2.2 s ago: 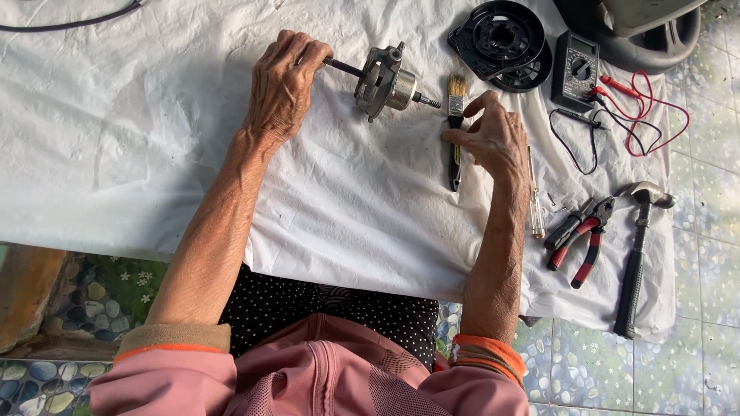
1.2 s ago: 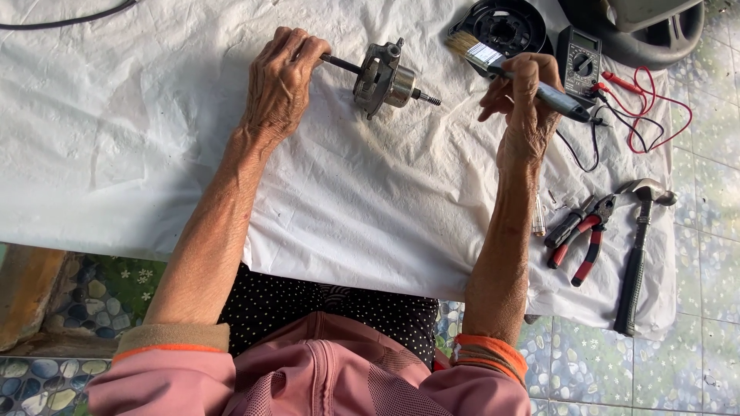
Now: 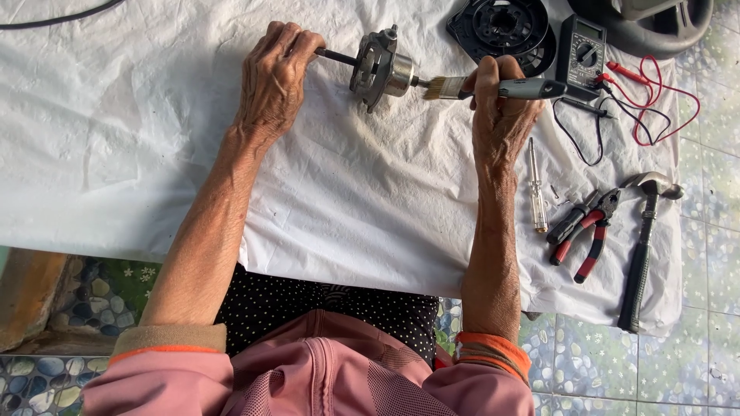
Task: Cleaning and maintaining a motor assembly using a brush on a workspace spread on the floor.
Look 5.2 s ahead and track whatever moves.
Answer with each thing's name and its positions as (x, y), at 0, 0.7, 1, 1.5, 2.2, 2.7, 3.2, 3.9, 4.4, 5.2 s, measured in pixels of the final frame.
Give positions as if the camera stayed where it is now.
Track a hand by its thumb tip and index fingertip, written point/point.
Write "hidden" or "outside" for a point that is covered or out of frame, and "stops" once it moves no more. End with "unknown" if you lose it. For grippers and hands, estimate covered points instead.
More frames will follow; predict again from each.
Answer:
paintbrush with grey-black handle: (494, 89) (492, 87) (499, 83) (468, 70) (484, 66) (469, 73) (457, 90) (440, 97) stops
left hand: (302, 45)/(317, 49) (304, 43)/(319, 49) (307, 43)/(318, 50) (302, 46)/(320, 49) (319, 51)/(321, 53) (321, 50)/(326, 50) (320, 49)/(325, 53) (317, 48)/(322, 50) (307, 49)/(320, 42) (317, 49)/(317, 52)
right hand: (489, 59)/(475, 92) (492, 61)/(472, 84) (496, 58)/(479, 74) (465, 62)/(454, 58) (499, 57)/(476, 51) (466, 72)/(463, 57) (454, 108)/(447, 83) (443, 90)/(432, 80) (434, 94)/(429, 95) (436, 89)/(437, 86)

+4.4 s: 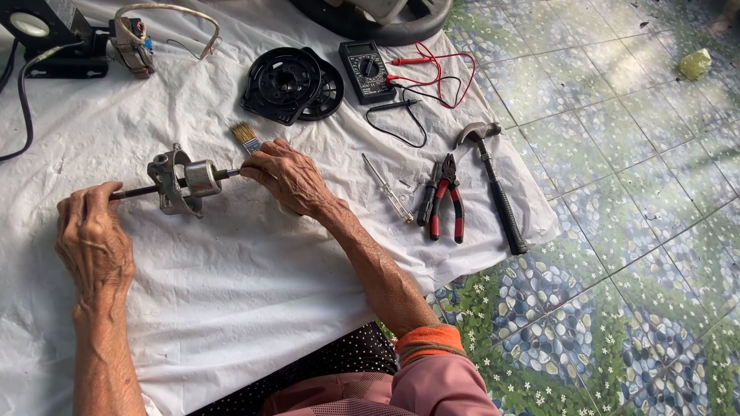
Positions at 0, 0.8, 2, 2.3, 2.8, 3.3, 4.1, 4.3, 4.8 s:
paintbrush with grey-black handle: (264, 163) (264, 163) (274, 151) (278, 133) (285, 132) (279, 140) (279, 132) (284, 135) (281, 140)
right hand: (244, 171)/(246, 171) (243, 167)/(243, 164) (283, 155)/(285, 140) (285, 128)/(288, 116) (286, 124)/(286, 129) (278, 133)/(275, 135) (300, 118)/(287, 129) (303, 117)/(295, 123) (284, 123)/(280, 129)

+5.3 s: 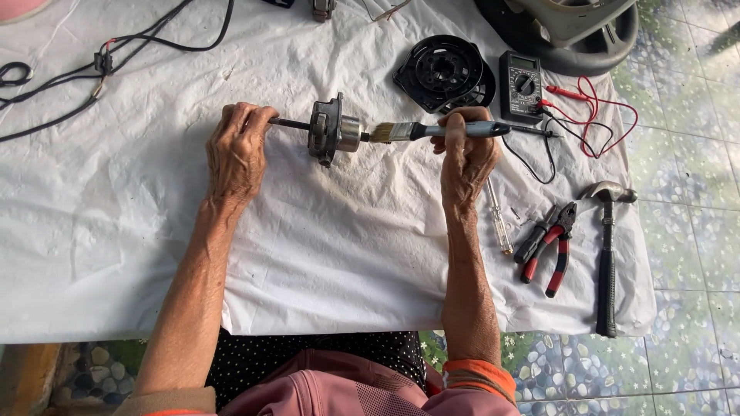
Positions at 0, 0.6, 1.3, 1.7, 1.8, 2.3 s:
paintbrush with grey-black handle: (437, 131) (421, 113) (417, 119) (416, 120) (416, 121) (408, 121)
left hand: (269, 118)/(273, 118) (271, 121)/(276, 117) (256, 122)/(277, 118) (261, 120)/(276, 120) (258, 121)/(276, 120) (255, 124)/(274, 121)
right hand: (458, 113)/(445, 119) (441, 115)/(431, 109) (441, 116)/(424, 113) (441, 117)/(424, 114) (439, 118)/(422, 115) (425, 116)/(412, 113)

